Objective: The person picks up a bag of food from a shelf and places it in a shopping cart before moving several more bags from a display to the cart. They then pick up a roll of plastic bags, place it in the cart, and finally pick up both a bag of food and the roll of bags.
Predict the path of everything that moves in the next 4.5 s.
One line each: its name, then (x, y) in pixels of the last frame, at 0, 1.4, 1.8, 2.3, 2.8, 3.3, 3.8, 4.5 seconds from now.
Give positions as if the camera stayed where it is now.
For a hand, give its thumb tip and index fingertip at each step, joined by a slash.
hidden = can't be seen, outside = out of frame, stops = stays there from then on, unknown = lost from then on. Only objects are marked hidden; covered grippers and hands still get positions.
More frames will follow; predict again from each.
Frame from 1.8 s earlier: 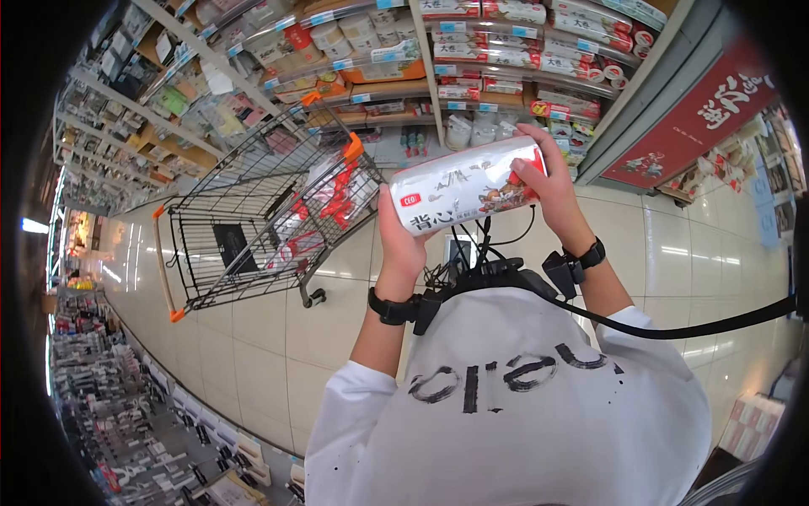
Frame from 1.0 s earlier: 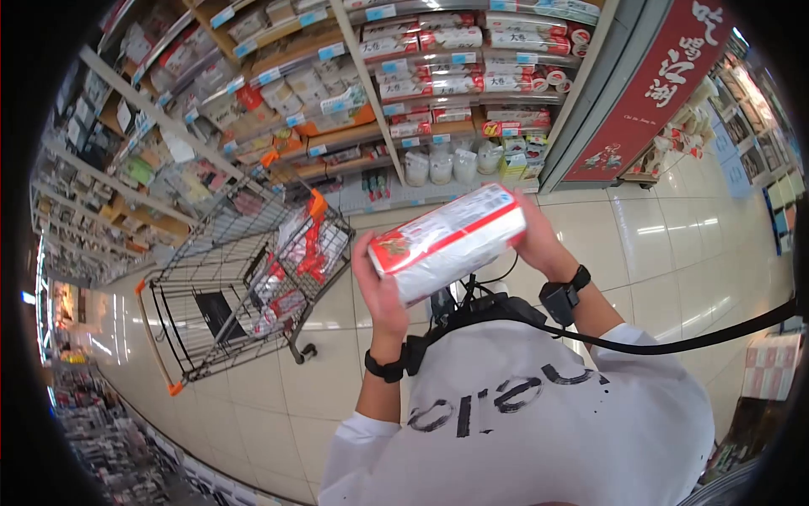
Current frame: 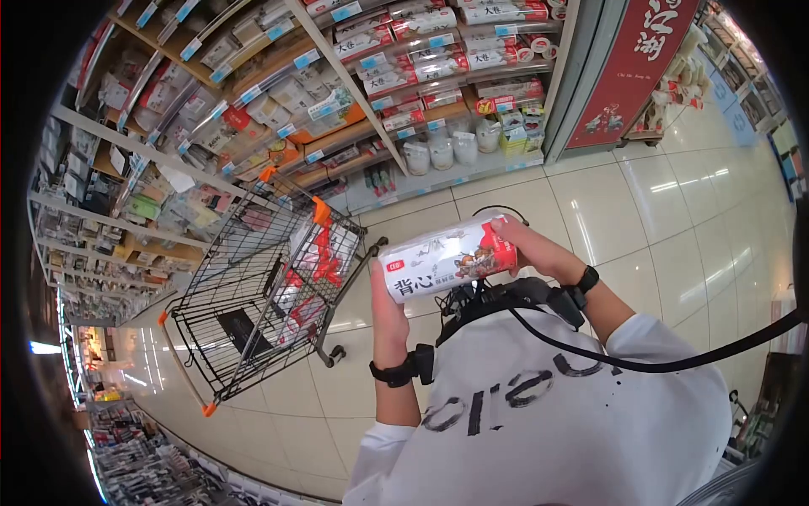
large red-and-white roll of plastic bags: (447, 259) (440, 257) (466, 225) (526, 152) (554, 110) (562, 112) (477, 125) (335, 217)
left hand: (373, 264)/(395, 253) (369, 268)/(396, 245) (386, 236)/(405, 220) (469, 150)/(468, 150) (512, 102)/(507, 108) (536, 110)/(511, 110) (499, 141)/(454, 123) (318, 234)/(306, 222)
right hand: (496, 219)/(488, 233) (490, 237)/(478, 221) (520, 195)/(503, 195) (565, 131)/(556, 150) (590, 94)/(565, 98) (593, 98)/(570, 104) (517, 111)/(505, 145) (398, 188)/(373, 186)

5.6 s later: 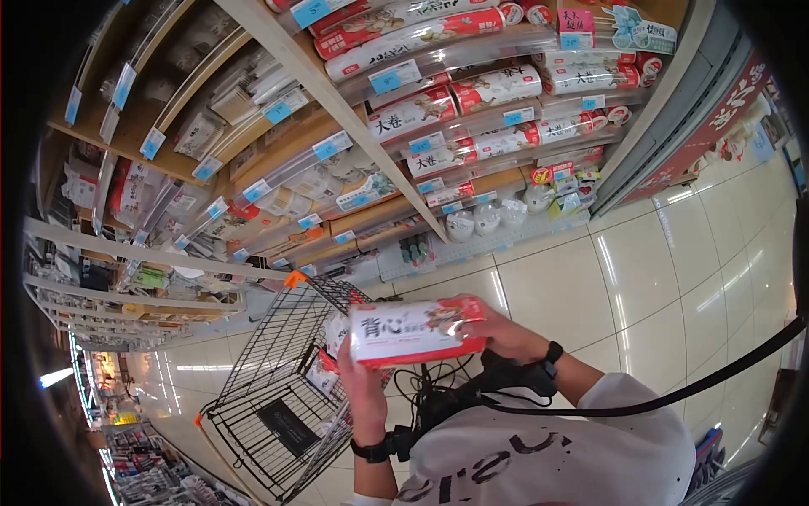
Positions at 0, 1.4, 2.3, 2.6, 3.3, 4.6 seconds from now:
large red-and-white roll of plastic bags: (417, 330) (375, 328) (437, 361) (426, 357) (441, 361) (629, 458)
bunch of flat red-and-white packets: (355, 340) (355, 340) (354, 327) (348, 325) (342, 321) (444, 429)
left hand: (349, 359)/(353, 334) (305, 352)/(313, 346) (353, 356)/(361, 366) (356, 342)/(364, 348) (345, 329)/(354, 326) (436, 467)/(434, 438)
right hand: (460, 334)/(445, 306) (389, 362)/(400, 334) (442, 389)/(444, 378) (429, 380)/(434, 374) (450, 386)/(451, 378) (633, 490)/(634, 464)

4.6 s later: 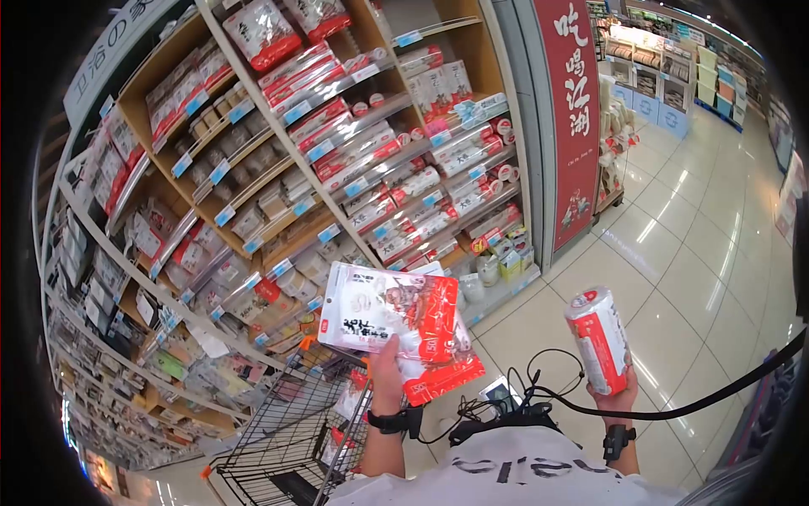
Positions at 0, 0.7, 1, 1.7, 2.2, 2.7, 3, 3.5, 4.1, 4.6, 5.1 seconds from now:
large red-and-white roll of plastic bags: (599, 340) (562, 239) (550, 216) (545, 147) (482, 70) (475, 63) (466, 74) (470, 73) (476, 73) (472, 65) hidden
bunch of flat red-and-white packets: (399, 324) (454, 245) (464, 219) (482, 186) (481, 193) (472, 222) (470, 214) (454, 233) (426, 255) (413, 279) (381, 329)
left hand: (395, 337)/(390, 320) (457, 258)/(453, 251) (465, 231)/(461, 229) (481, 205)/(468, 204) (481, 218)/(466, 219) (474, 249)/(458, 253) (472, 240)/(457, 245) (458, 260)/(437, 264) (426, 281)/(413, 279) (424, 299)/(412, 297) (401, 333)/(384, 338)
right hand: (634, 364)/(617, 348) (601, 247)/(567, 248) (586, 217)/(559, 219) (571, 147)/(557, 147) (501, 82)/(485, 79) (483, 73)/(478, 72) (484, 87)/(472, 91) (486, 80)/(475, 79) (490, 73)/(479, 77) (461, 67)/(454, 68) (395, 290)/(390, 291)

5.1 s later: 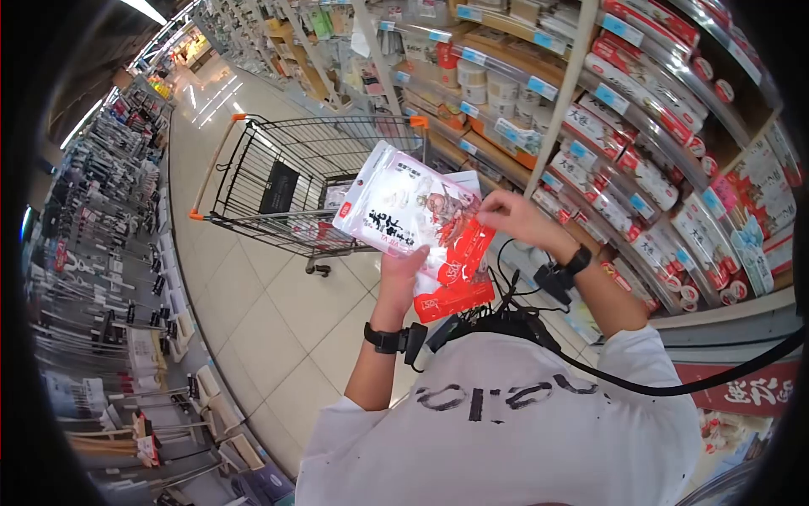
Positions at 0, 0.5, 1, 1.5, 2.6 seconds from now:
bunch of flat red-and-white packets: (417, 225) (334, 203) (264, 189) (251, 193) (254, 204)
slim red-and-white roll of plastic bags: hidden hidden (329, 234) (329, 234) (341, 179)
left hand: (426, 249)/(418, 229) (323, 213)/(317, 206) (251, 194)/(249, 190) (243, 197)/(238, 195) (246, 208)/(239, 203)
right hand: (485, 218)/(485, 210) (395, 197)/(395, 197) (394, 172)/(393, 177) (326, 158)/(328, 161) (334, 178)/(351, 158)

